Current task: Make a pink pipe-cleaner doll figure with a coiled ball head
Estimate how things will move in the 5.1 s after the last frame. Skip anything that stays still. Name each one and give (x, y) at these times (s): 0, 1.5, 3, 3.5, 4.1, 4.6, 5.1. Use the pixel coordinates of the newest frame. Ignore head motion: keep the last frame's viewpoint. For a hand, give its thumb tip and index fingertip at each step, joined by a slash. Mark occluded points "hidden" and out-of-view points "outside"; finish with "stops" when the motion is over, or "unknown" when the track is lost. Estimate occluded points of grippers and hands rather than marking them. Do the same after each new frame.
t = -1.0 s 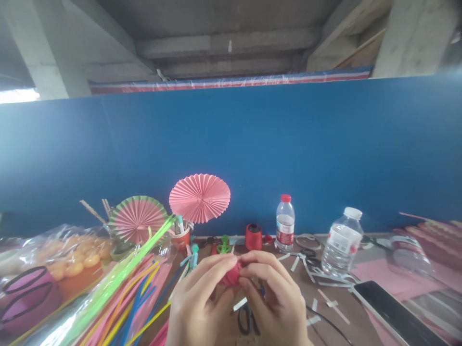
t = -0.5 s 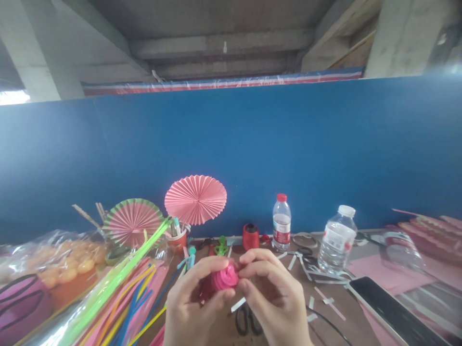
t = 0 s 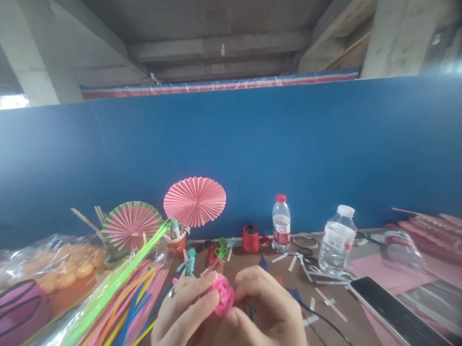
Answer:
pink pipe-cleaner doll with coiled head: (222, 295) (226, 278) (228, 282) (228, 286) stops
left hand: (222, 300)/(213, 296) (227, 287)/(226, 283) (231, 295)/(223, 278) (236, 298)/(226, 276) (237, 300)/(229, 283) (236, 304)/(230, 285) (235, 296)/(232, 283)
right hand: (225, 311)/(229, 312) (232, 282)/(238, 287) (240, 281)/(243, 286) (236, 281)/(245, 290) (239, 284)/(245, 289) (240, 278)/(247, 286) (240, 273)/(245, 284)

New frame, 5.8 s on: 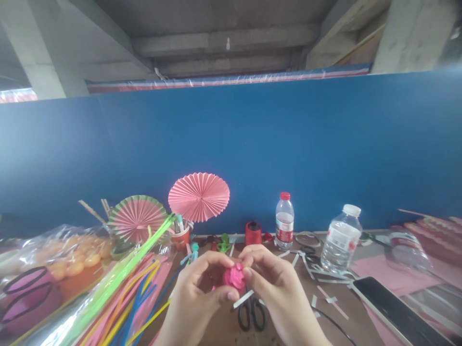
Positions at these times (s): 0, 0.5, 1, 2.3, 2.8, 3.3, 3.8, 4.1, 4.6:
pink pipe-cleaner doll with coiled head: (234, 278) (232, 271) (232, 268) (229, 271) (230, 273) (230, 271) (230, 264) (226, 258) (220, 254)
blue hot glue gun: hidden hidden hidden hidden (267, 283) (267, 283) (267, 283) (274, 281) (274, 253)
left hand: (240, 288)/(231, 267) (238, 279)/(226, 270) (234, 279)/(232, 268) (232, 278)/(235, 264) (239, 278)/(239, 267) (238, 278)/(240, 265) (234, 268)/(237, 258) (228, 258)/(228, 251) (223, 259)/(222, 248)
right hand: (243, 267)/(244, 276) (242, 267)/(236, 269) (239, 267)/(235, 262) (239, 268)/(239, 264) (247, 272)/(237, 272) (243, 267)/(237, 263) (288, 268)/(274, 265) (297, 302)/(280, 277) (271, 267)/(270, 266)

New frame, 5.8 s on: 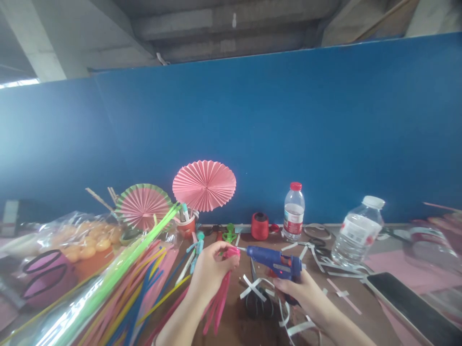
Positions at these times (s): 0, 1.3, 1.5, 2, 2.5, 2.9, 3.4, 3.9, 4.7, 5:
pink pipe-cleaner doll with coiled head: (232, 255) (216, 245) (217, 245) (219, 245) (224, 247) (234, 252) (238, 255) stops
blue hot glue gun: (276, 262) (290, 254) (292, 257) (292, 273) (304, 249) (306, 276) (297, 276) (297, 278) (302, 279) (305, 281)
left hand: (237, 257)/(238, 253) (220, 248)/(219, 243) (221, 247)/(220, 244) (223, 248)/(223, 244) (228, 250)/(230, 245) (238, 258)/(241, 249) (244, 261)/(245, 252) stops
right hand: (275, 279)/(273, 274) (288, 260)/(294, 268) (291, 264)/(298, 270) (304, 274)/(301, 276) (297, 258)/(297, 256) (294, 291)/(289, 283) (285, 288)/(284, 286) (286, 290)/(286, 289) (286, 291)/(296, 293) (287, 291)/(300, 295)

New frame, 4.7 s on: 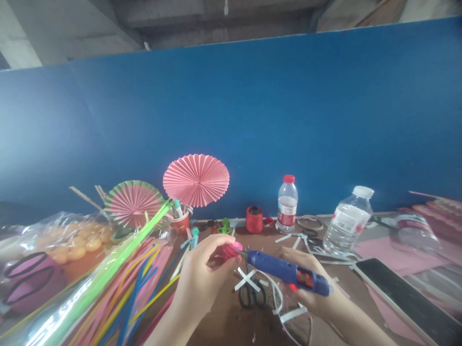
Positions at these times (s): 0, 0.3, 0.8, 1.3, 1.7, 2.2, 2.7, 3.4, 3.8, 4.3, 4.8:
pink pipe-cleaner doll with coiled head: (232, 250) (232, 250) (232, 249) (232, 250) (231, 250) (230, 250) (230, 252) (250, 268) (257, 275) stops
blue hot glue gun: (289, 272) (291, 273) (292, 274) (295, 275) (299, 275) (300, 275) (301, 272) (307, 253) (309, 276) (308, 276) (313, 287)
left hand: (236, 257)/(237, 247) (235, 258)/(238, 247) (236, 257)/(238, 247) (237, 258)/(236, 246) (238, 258)/(235, 246) (236, 258)/(234, 246) (238, 254)/(233, 241) (260, 272)/(252, 258) (264, 279)/(258, 269) (266, 279)/(258, 269) (269, 281)/(258, 271)
right hand: (278, 282)/(287, 283) (279, 282)/(291, 285) (278, 282)/(291, 284) (281, 284)/(294, 285) (284, 286)/(297, 286) (285, 283)/(297, 286) (285, 280)/(292, 282) (279, 264)/(269, 252) (280, 276)/(270, 262) (282, 279)/(271, 270) (279, 283)/(271, 270)

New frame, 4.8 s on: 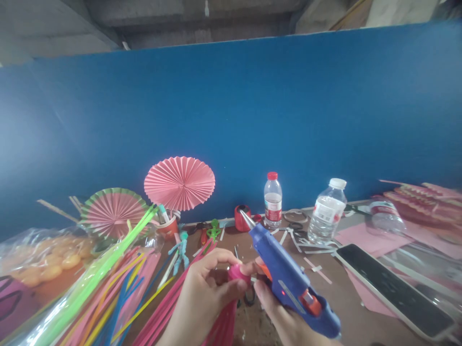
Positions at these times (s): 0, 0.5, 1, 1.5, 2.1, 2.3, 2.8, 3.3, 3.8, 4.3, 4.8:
blue hot glue gun: (289, 279) (288, 286) (298, 285) (289, 291) (289, 300) (292, 300) (285, 301) (288, 300) (307, 284) (304, 290) (310, 279)
left hand: (248, 279)/(239, 270) (249, 279)/(241, 271) (244, 284)/(242, 273) (248, 290)/(241, 267) (246, 289)/(239, 272) (247, 286)/(241, 273) (251, 293)/(239, 265) (250, 285)/(239, 268) (247, 285)/(243, 266) (247, 290)/(244, 277) (248, 289)/(245, 280)
right hand: (258, 280)/(250, 268) (256, 279)/(250, 268) (258, 281)/(249, 277) (259, 283)/(253, 276) (258, 298)/(253, 285) (259, 300)/(257, 286) (266, 302)/(256, 284) (259, 299)/(256, 286) (266, 287)/(263, 281) (265, 292)/(259, 283) (271, 286)/(257, 278)

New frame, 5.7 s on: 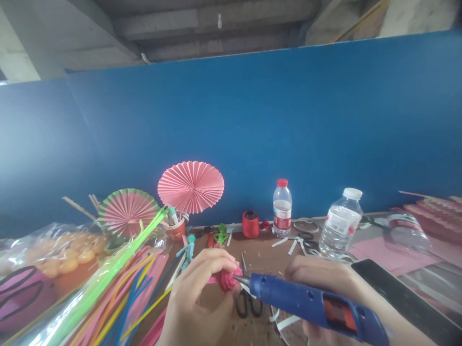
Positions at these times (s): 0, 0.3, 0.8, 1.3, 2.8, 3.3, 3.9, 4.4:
left hand: (228, 281)/(238, 275) (227, 283)/(237, 275) (230, 281)/(233, 258) (231, 284)/(230, 256) (235, 291)/(231, 262) stops
right hand: (298, 322)/(311, 326) (297, 318)/(291, 303) (297, 319)/(290, 303) (299, 324)/(306, 320) unknown

